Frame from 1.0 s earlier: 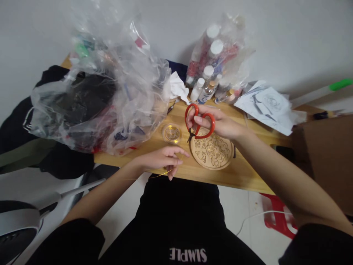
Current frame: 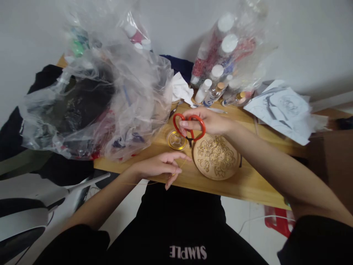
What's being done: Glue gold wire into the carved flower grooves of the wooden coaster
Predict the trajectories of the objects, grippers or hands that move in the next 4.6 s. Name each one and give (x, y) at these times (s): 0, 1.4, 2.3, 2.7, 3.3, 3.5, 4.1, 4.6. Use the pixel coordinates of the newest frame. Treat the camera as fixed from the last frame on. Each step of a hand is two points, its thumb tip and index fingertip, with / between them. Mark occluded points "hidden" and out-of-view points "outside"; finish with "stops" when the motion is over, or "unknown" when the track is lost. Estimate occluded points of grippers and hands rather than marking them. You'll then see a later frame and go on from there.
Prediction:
red-handled scissors: (190, 131) (265, 156) (268, 156) stops
clear spool of gold wire: (177, 139) (177, 139) (177, 139) (177, 139) (184, 141) (197, 151) (208, 168) (207, 165)
length of gold wire: (175, 169) (171, 171) (188, 210) (261, 204) (259, 206) (258, 207) stops
left hand: (184, 171)/(194, 163) (183, 170)/(190, 159) (218, 192)/(213, 191) (183, 153)/(175, 128) (185, 148)/(183, 125) (194, 160)/(201, 137) (205, 178)/(221, 154) (206, 175)/(213, 147)
right hand: (178, 125)/(185, 134) (260, 144)/(266, 155) (221, 177)/(211, 179) (272, 167)/(259, 175) (273, 165)/(262, 172) (274, 166)/(262, 173) stops

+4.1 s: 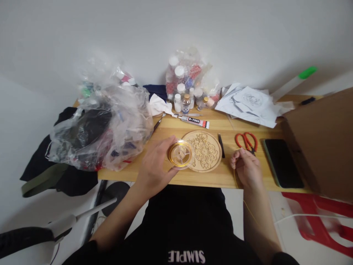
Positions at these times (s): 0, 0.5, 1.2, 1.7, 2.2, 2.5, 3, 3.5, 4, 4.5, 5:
clear spool of gold wire: (180, 154) (180, 152) (168, 126) (167, 125) (167, 125) (167, 125) (168, 125) (166, 125) (163, 124) stops
length of gold wire: (238, 188) (238, 188) (236, 181) (237, 180) (238, 180) (239, 182) (240, 181) (239, 182) (239, 182) (238, 182) (218, 135)
left hand: (180, 163)/(176, 136) (180, 160)/(173, 134) (172, 133)/(164, 118) (164, 135)/(156, 116) (153, 130)/(156, 120) (153, 130)/(158, 121) (167, 126)/(165, 117) (167, 127)/(162, 116) (162, 125)/(160, 116) (166, 126)/(167, 119) (187, 131)/(193, 132)
right hand: (239, 149)/(237, 158) (239, 148)/(235, 158) (238, 148)/(234, 156) (239, 148)/(234, 157) (240, 148)/(235, 158) (240, 149)/(234, 158) (239, 148)/(234, 158) (239, 148)/(234, 158) (239, 148)/(233, 158) (237, 148)/(231, 156) (211, 134)/(210, 141)

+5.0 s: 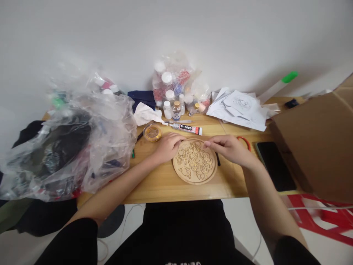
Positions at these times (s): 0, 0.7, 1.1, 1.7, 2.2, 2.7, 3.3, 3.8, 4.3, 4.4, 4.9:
length of gold wire: (212, 146) (192, 138) (189, 140) (191, 139) (194, 141) (195, 143) (194, 143) (193, 145) stops
left hand: (180, 141)/(186, 141) (183, 139)/(186, 139) (186, 143)/(185, 144) (184, 142)/(183, 144) (182, 140)/(184, 140) (178, 149)/(189, 144) (178, 150)/(189, 145) (178, 148)/(188, 145) (187, 146)/(188, 147) (187, 146)/(187, 147) (185, 143)/(187, 145)
right hand: (205, 145)/(204, 152) (193, 139)/(192, 142) (189, 143)/(188, 145) (191, 141)/(193, 142) (193, 142)/(196, 144) (194, 143)/(195, 144) (194, 144)/(195, 145) (194, 147)/(194, 147) (191, 146)/(193, 146) (190, 146)/(193, 146) (191, 143)/(194, 143)

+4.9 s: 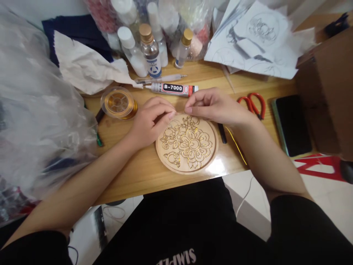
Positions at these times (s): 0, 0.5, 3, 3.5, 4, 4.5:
length of gold wire: (184, 113) (183, 112) (181, 114) (180, 112) (182, 111) (175, 115)

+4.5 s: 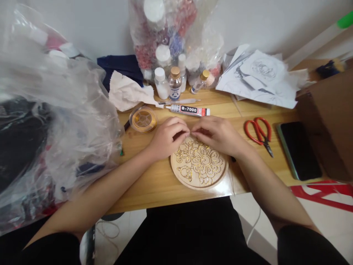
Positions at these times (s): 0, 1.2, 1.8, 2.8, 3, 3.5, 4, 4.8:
left hand: (189, 133)/(190, 134) (189, 133)/(191, 134) (189, 134)/(192, 136) (189, 138)/(191, 138) (189, 139)/(191, 138) stops
right hand: (194, 134)/(193, 135) (198, 137)/(196, 137) (198, 137)/(195, 138) (198, 139)/(193, 139) stops

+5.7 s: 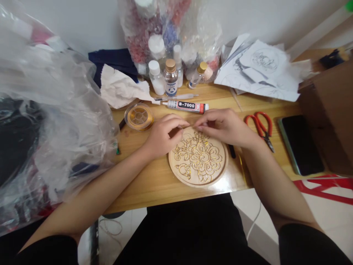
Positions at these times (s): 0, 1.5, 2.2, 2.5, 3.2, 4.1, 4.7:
length of gold wire: (192, 127) (195, 139) (195, 132) (195, 131) (198, 132) (207, 125) (205, 136)
round wooden coaster with flower pattern: (198, 156) (185, 163) (186, 159) (187, 158) (194, 163) (206, 148) (212, 160)
left hand: (182, 130)/(190, 127) (178, 133)/(193, 136) (179, 132)/(193, 133) (180, 131)/(192, 133) (187, 133)/(185, 130) (177, 152)/(179, 132) (181, 166)/(180, 151)
right hand: (198, 129)/(195, 129) (200, 143)/(195, 142) (200, 139)/(198, 139) (200, 139)/(199, 139) (201, 135)/(202, 135) (206, 128)/(206, 126) (204, 138)/(203, 137)

